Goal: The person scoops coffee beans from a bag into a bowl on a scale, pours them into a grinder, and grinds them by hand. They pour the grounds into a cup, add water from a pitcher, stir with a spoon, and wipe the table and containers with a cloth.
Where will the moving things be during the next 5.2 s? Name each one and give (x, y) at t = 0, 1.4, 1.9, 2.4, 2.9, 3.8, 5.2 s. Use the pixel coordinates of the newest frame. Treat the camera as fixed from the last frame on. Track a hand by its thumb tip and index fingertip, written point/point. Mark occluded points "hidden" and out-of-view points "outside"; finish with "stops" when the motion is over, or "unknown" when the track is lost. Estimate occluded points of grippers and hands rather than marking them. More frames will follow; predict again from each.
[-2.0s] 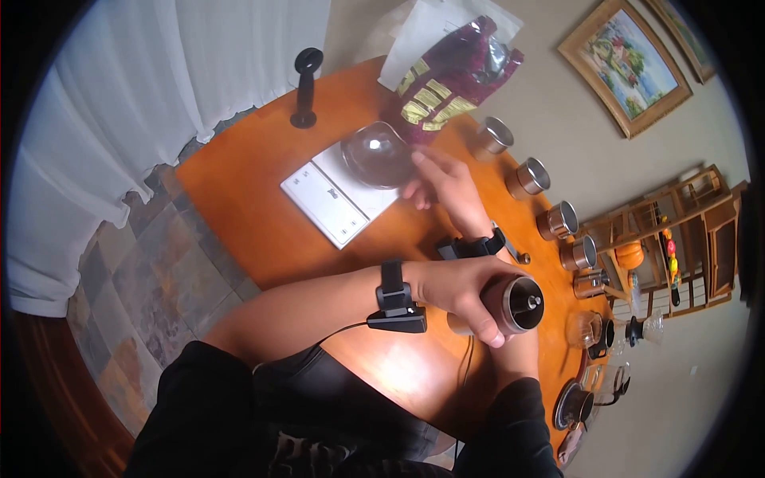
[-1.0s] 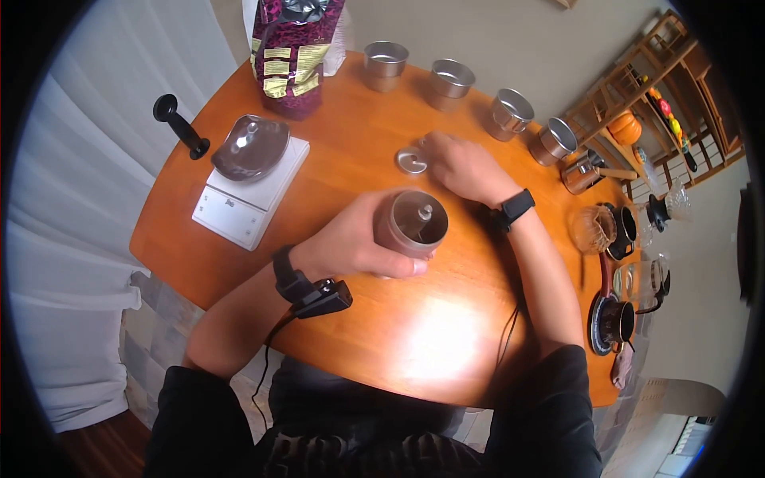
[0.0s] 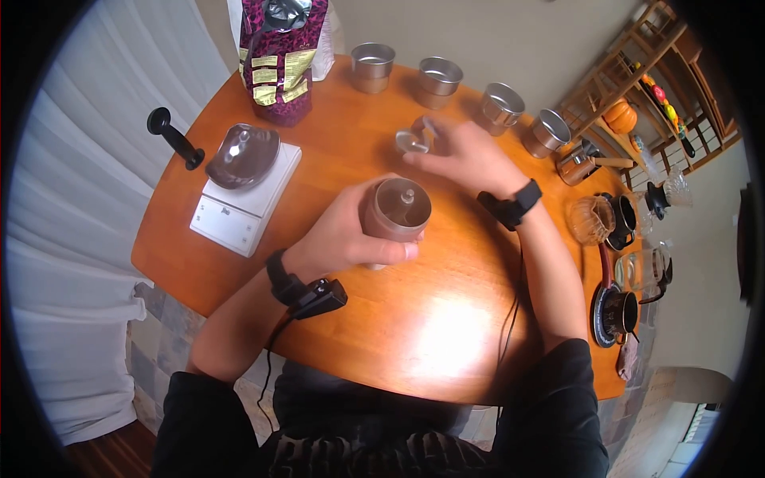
steel hand coffee grinder body with brown grip: (391, 217) (374, 218) (377, 219) (380, 224) (363, 208) (379, 175) (411, 266)
round steel grinder lid: (411, 143) (393, 205) (392, 201) (397, 212) (365, 169) (394, 160) hidden
metal grinder crank handle with dark knob: (429, 129) (412, 187) (398, 194) (389, 208) (432, 169) (416, 199) (402, 264)
left hand: (415, 252)/(416, 216) (404, 253)/(414, 210) (406, 248)/(406, 223) (404, 261)/(404, 232) (387, 219)/(396, 184) (410, 193)/(402, 168) (436, 301)/(449, 262)
right hand: (409, 161)/(424, 137) (408, 241)/(388, 184) (410, 211)/(395, 162) (407, 216)/(388, 169) (457, 169)/(472, 148) (420, 280)/(411, 264) (395, 316)/(387, 280)

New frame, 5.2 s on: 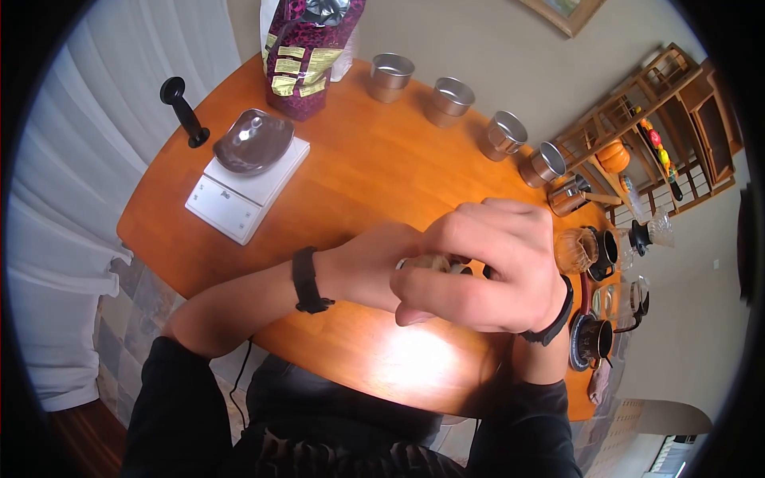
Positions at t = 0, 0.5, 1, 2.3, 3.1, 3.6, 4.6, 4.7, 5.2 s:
steel hand coffee grinder body with brown grip: (412, 272) (428, 291) (428, 295) (419, 257) (418, 255) (413, 244) (374, 169) (376, 170) (415, 229)
round steel grinder lid: hidden (447, 305) (449, 304) (448, 265) (447, 264) (440, 248) (386, 136) (388, 137) (439, 221)
metal grinder crank handle with dark knob: (428, 263) hidden hidden (476, 206) (480, 204) (467, 192) (455, 168) (456, 172) (425, 285)
left hand: (434, 308)/(449, 273) (434, 307)/(443, 286) (436, 311)/(457, 283) (435, 296)/(452, 245) (433, 297)/(454, 242) (431, 285)/(442, 229) (410, 177)/(402, 152) (413, 180)/(406, 156) (433, 253)/(434, 222)
right hand: (405, 315)/(408, 278) (411, 300)/(422, 255) (419, 280)/(436, 238) (488, 162)/(493, 143) (496, 158)/(500, 140) (479, 149)/(483, 131) (486, 203)/(500, 187) (480, 217)/(497, 197) (417, 319)/(433, 271)

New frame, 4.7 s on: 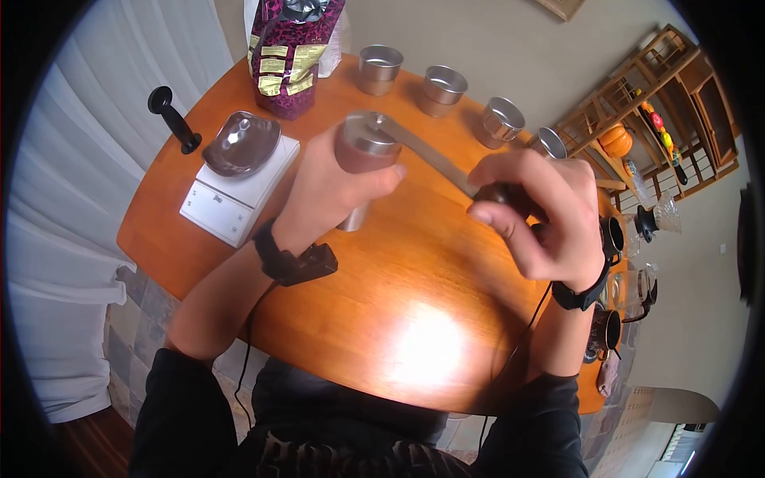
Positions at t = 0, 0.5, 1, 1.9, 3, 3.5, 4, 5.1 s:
steel hand coffee grinder body with brown grip: (361, 165) (406, 224) (420, 281) (350, 150) (374, 177) (403, 227) (419, 262) (381, 200)
round steel grinder lid: (372, 130) (431, 214) (451, 287) (361, 123) (390, 156) (427, 214) (446, 264) (415, 191)
metal grinder crank handle with dark knob: (440, 163) (408, 286) (463, 222) (431, 145) (418, 206) (410, 254) (434, 208) (458, 164)
left hand: (400, 173)/(392, 149) (426, 249)/(426, 215) (433, 295)/(441, 255) (389, 160)/(376, 133) (415, 193)/(399, 160) (418, 246)/(415, 206) (427, 282)/(433, 242) (410, 227)/(403, 166)
right hand: (469, 209)/(486, 187) (401, 321)/(416, 270) (458, 197)/(479, 167) (481, 175)/(484, 162) (420, 287)/(438, 247) (386, 324)/(399, 281) (431, 221)/(449, 191) (479, 151)/(491, 140)

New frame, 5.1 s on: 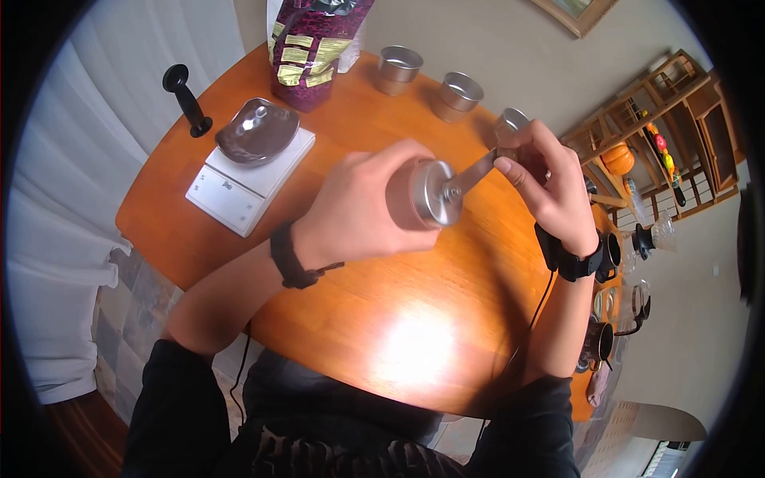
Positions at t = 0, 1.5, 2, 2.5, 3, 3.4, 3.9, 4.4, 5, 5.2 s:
steel hand coffee grinder body with brown grip: (404, 200) (423, 245) (424, 253) (400, 198) (398, 192) (379, 163) (415, 219) (428, 281) (431, 283) (426, 271)
round steel grinder lid: (438, 194) hidden (457, 255) (426, 184) (422, 177) (393, 132) (438, 208) (453, 288) (459, 290) (457, 278)
metal grinder crank handle with dark knob: (478, 171) hidden (485, 201) (477, 164) (477, 163) (450, 170) (442, 249) (468, 244) (484, 234) (494, 220)
left hand: (430, 229)/(429, 168) (440, 270)/(438, 235) (440, 285)/(452, 224) (439, 230)/(431, 171) (440, 221)/(428, 166) (417, 173)/(408, 152) (442, 244)/(431, 200) (442, 284)/(445, 254) (442, 293)/(453, 253) (443, 294)/(455, 238)
right hand: (500, 160)/(512, 151) (414, 321)/(427, 283) (493, 156)/(501, 141) (506, 158)/(511, 145) (511, 161)/(517, 150) (477, 212)/(488, 200) (408, 335)/(424, 299) (438, 271)/(478, 225) (484, 199)/(503, 172) (505, 160)/(519, 145)

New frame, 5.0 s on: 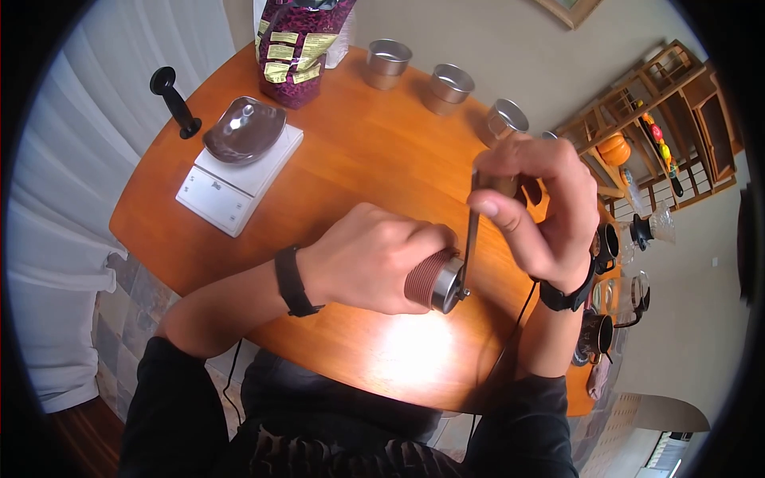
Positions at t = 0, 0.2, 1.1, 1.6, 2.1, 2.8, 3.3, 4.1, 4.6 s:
steel hand coffee grinder body with brown grip: (422, 278) (415, 267) (380, 175) (409, 230) (414, 248) (409, 258) (378, 185) (374, 172) (373, 170)
round steel grinder lid: (451, 286) (448, 273) (396, 155) (434, 222) (442, 238) (441, 265) (395, 161) (387, 140) (388, 142)
metal grinder crank handle with dark knob: (472, 227) (484, 212) (427, 207) (422, 265) (390, 319) (479, 209) (460, 158) (441, 185) (436, 189)
left hand: (434, 289)/(443, 248) (434, 290)/(444, 232) (416, 194)/(411, 162) (423, 247)/(424, 213) (427, 279)/(424, 234) (429, 283)/(438, 225) (420, 210)/(410, 160) (412, 185)/(407, 163) (415, 185)/(407, 160)
right hand: (471, 190)/(490, 162) (494, 150)/(508, 134) (415, 302)/(432, 254) (395, 345)/(400, 309) (404, 338)/(378, 340) (487, 152)/(500, 131) (501, 164)/(511, 155) (459, 258)/(478, 222) (449, 280)/(468, 235)

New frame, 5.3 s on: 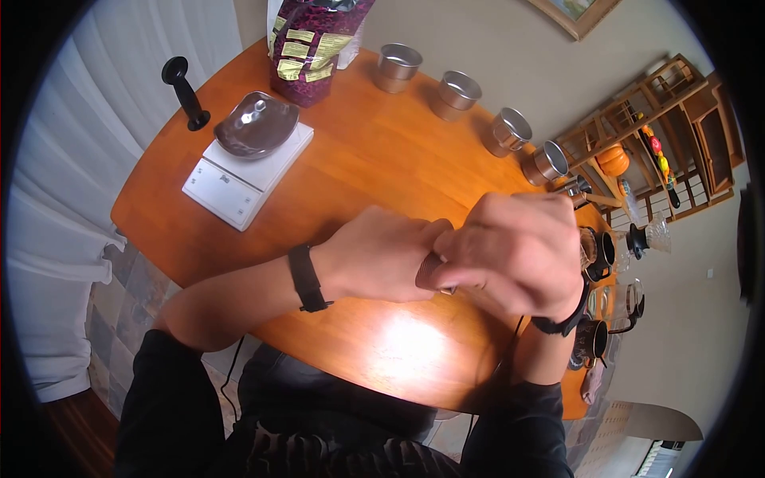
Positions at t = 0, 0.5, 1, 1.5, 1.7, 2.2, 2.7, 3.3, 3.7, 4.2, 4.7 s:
steel hand coffee grinder body with brown grip: (426, 272) (418, 239) (400, 202) (384, 169) (404, 194) (406, 262) (403, 208) (387, 174) (391, 183) (398, 198) (383, 170)
round steel grinder lid: (432, 201) (451, 244) (428, 193) (395, 143) (418, 178) (424, 188) (431, 201) (400, 149) (409, 162) (422, 183) (394, 130)
metal grinder crank handle with dark knob: (474, 195) (484, 198) (485, 173) (447, 185) (448, 231) (424, 257) (476, 172) (445, 194) (459, 175) (470, 160) (462, 153)
left hand: (443, 281)/(434, 250) (437, 272)/(447, 210) (438, 234)/(433, 169) (423, 183)/(412, 157) (437, 220)/(427, 184) (433, 298)/(438, 259) (434, 242)/(433, 177) (429, 187)/(418, 163) (442, 278)/(453, 235) (435, 226)/(429, 169) (425, 177)/(413, 163)
right hand: (435, 281)/(453, 243) (495, 155)/(505, 138) (512, 170)/(519, 158) (464, 250)/(479, 216) (439, 317)/(448, 271) (420, 286)/(431, 264) (502, 154)/(516, 147) (440, 271)/(454, 231) (409, 283)/(436, 242) (493, 147)/(507, 139) (501, 179)/(514, 164)

